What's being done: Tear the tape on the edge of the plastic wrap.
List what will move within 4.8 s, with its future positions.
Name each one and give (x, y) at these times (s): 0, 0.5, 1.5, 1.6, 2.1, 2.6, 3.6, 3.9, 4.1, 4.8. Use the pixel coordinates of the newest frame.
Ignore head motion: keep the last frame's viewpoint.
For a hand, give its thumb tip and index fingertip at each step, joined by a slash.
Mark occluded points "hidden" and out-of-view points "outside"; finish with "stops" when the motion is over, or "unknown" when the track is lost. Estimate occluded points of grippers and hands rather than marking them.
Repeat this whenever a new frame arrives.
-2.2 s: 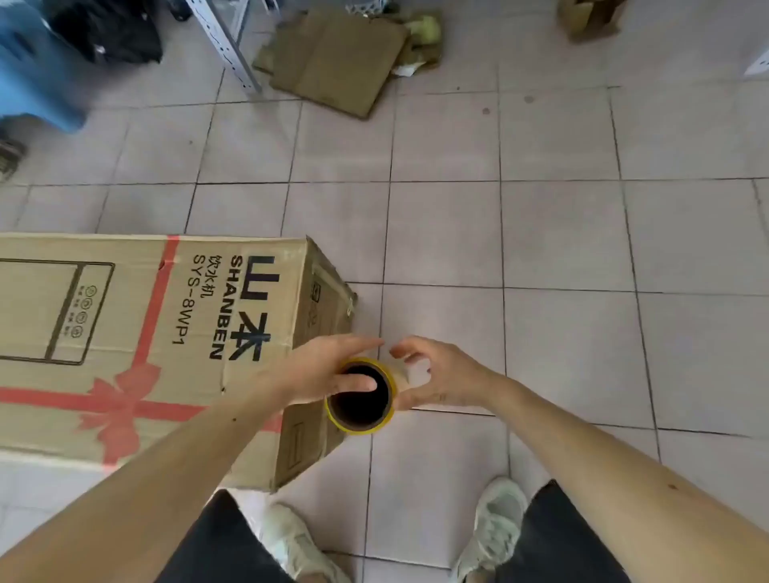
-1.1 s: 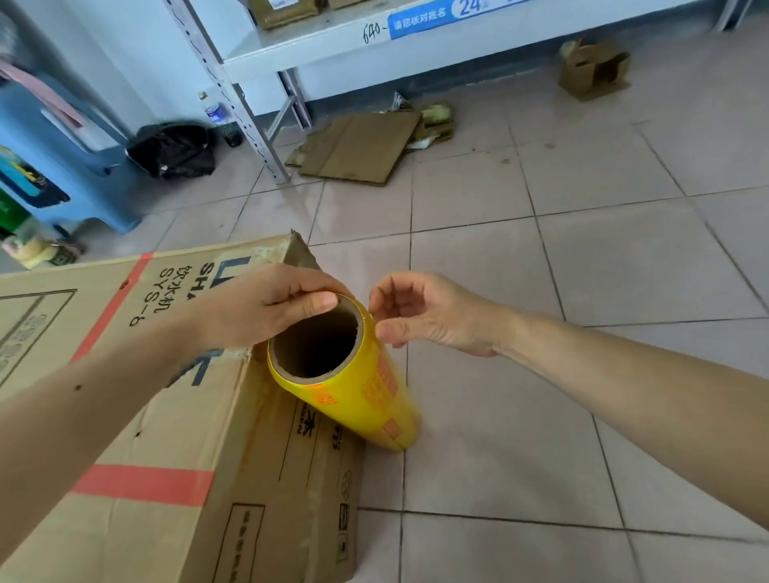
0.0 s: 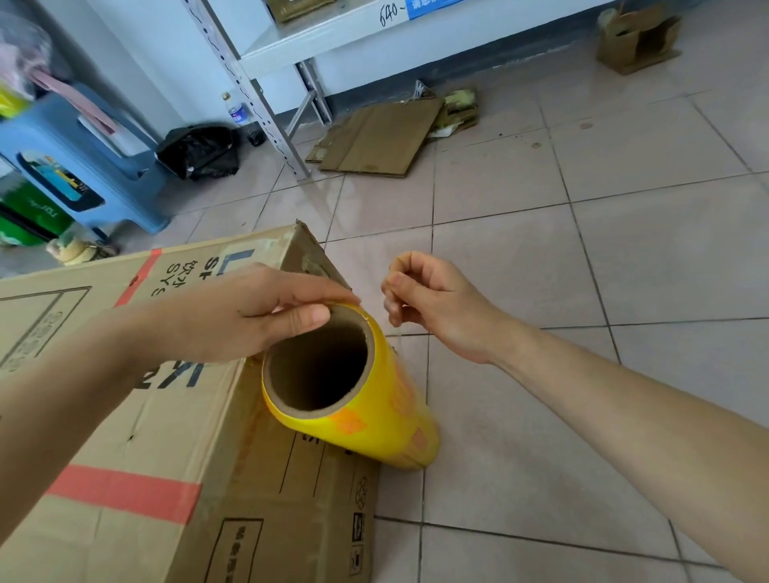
yellow plastic wrap roll: (358, 391) (347, 403) (346, 396) (345, 396) (342, 390) (336, 363) (318, 383) (316, 378) (313, 374) (305, 383)
left hand: (333, 307)/(364, 298) (345, 293)/(316, 318) (374, 302)/(312, 295) (347, 317)/(315, 298) (323, 263)/(311, 256) (317, 239)/(304, 236) (347, 285)/(334, 279) (369, 299)/(336, 275) (363, 301)/(343, 278) (386, 314)/(344, 289)
right hand: (387, 281)/(388, 290) (363, 290)/(344, 306) (359, 305)/(360, 311) (361, 302)/(363, 309) (358, 318)/(358, 321) (355, 302)/(362, 307) (371, 326)/(375, 332) (363, 317)/(368, 325) (368, 317)/(374, 332) (374, 341)/(386, 348)

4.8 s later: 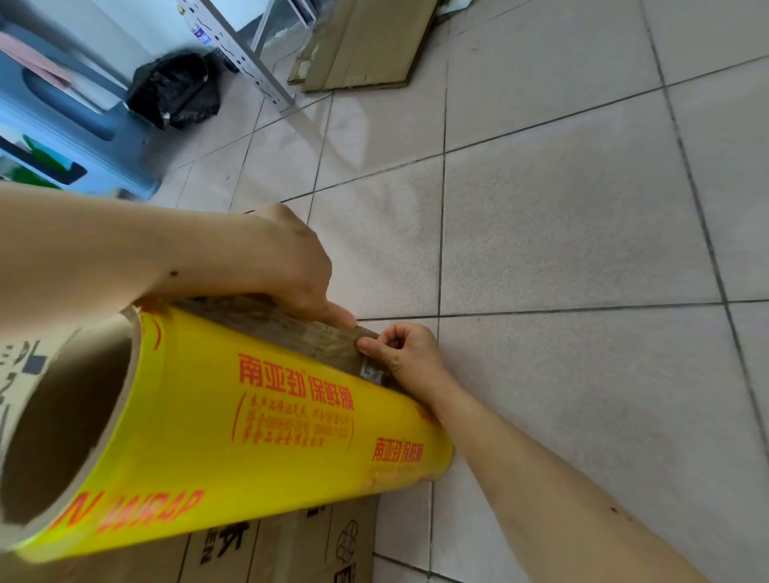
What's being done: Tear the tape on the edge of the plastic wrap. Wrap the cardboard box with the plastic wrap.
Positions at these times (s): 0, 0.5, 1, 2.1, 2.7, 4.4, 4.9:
yellow plastic wrap roll: (246, 430) (237, 444) (234, 444) (239, 431) (249, 479) hidden hidden
left hand: (356, 319)/(286, 292) (351, 322)/(309, 310) (361, 333)/(317, 314) (352, 348)/(382, 313) (325, 377)/(350, 362) unknown
right hand: (356, 344)/(373, 351) (389, 369)/(390, 372) (374, 350)/(391, 353) (395, 340)/(381, 343) (399, 409)/(355, 415) unknown

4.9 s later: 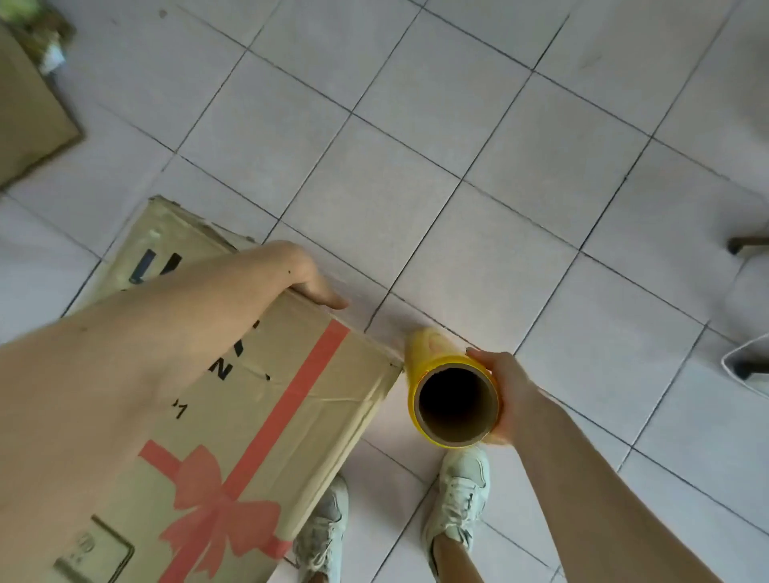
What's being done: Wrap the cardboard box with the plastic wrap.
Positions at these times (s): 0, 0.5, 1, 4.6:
yellow plastic wrap roll: hidden (412, 420) (380, 485) outside

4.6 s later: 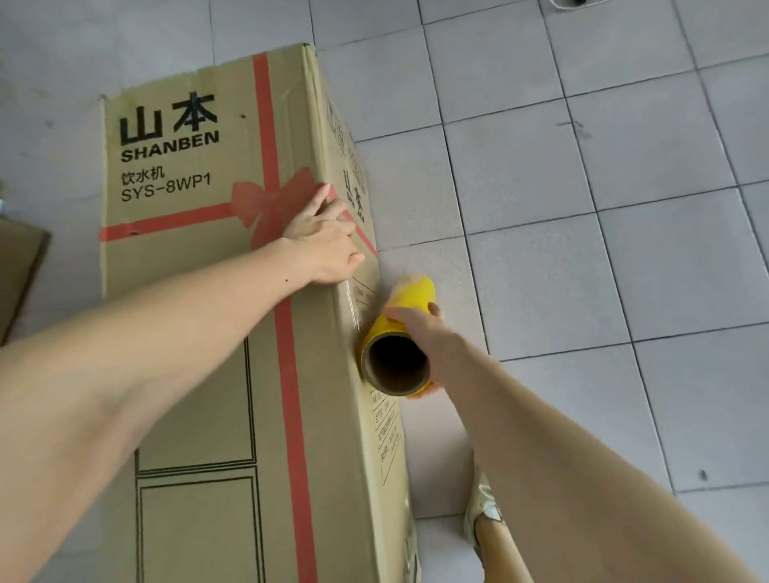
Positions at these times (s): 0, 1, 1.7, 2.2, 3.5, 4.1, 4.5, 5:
yellow plastic wrap roll: (400, 340) (396, 430) (415, 502) (431, 565) outside outside outside outside
left hand: (362, 255)/(344, 258) (384, 322)/(371, 296) (414, 408)/(409, 382) (378, 421)/(371, 386) (407, 526)/(390, 475) outside/(391, 547) outside/(392, 561) outside
right hand: (370, 309)/(417, 301) (375, 375)/(405, 384) (469, 490)/(446, 489) (446, 559)/(443, 574) outside outside outside outside

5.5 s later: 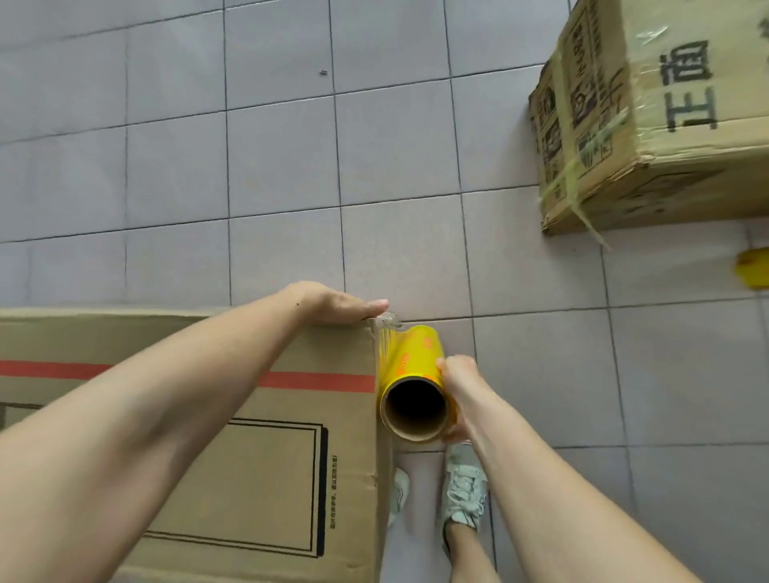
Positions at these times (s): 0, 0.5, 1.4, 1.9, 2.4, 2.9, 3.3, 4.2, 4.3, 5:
yellow plastic wrap roll: (416, 382) (426, 391) (420, 446) (416, 475) (413, 518) (411, 563) outside outside outside outside
left hand: (387, 303)/(365, 313) (391, 283)/(380, 299) (403, 321)/(367, 309) (417, 378)/(404, 359) unknown
right hand: (426, 362)/(433, 374) (427, 362)/(422, 391) (415, 419)/(424, 447) (430, 440)/(435, 441) unknown

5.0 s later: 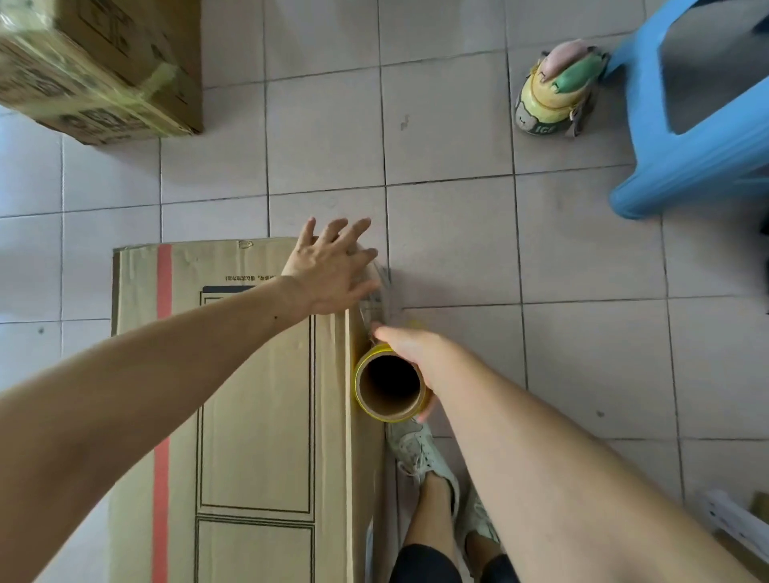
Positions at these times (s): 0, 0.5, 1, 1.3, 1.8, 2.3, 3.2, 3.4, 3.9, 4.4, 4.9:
yellow plastic wrap roll: (392, 377) (401, 459) (389, 467) (400, 495) (393, 518) (410, 562) outside outside outside outside outside
left hand: (376, 281)/(375, 249) (363, 283)/(361, 255) (369, 365)/(376, 336) (362, 360)/(362, 334) (389, 436)/(377, 409) (390, 435)/(347, 426) (390, 500)/(343, 494) (392, 492)/(348, 496) (412, 560)/(391, 500) (388, 575)/(354, 525) outside/(404, 581)
right hand: (376, 324)/(395, 350) (427, 461)/(395, 480) (392, 410)/(412, 423) (405, 488)/(413, 500) (427, 474)/(423, 471) (417, 553)/(416, 575) outside outside outside outside outside

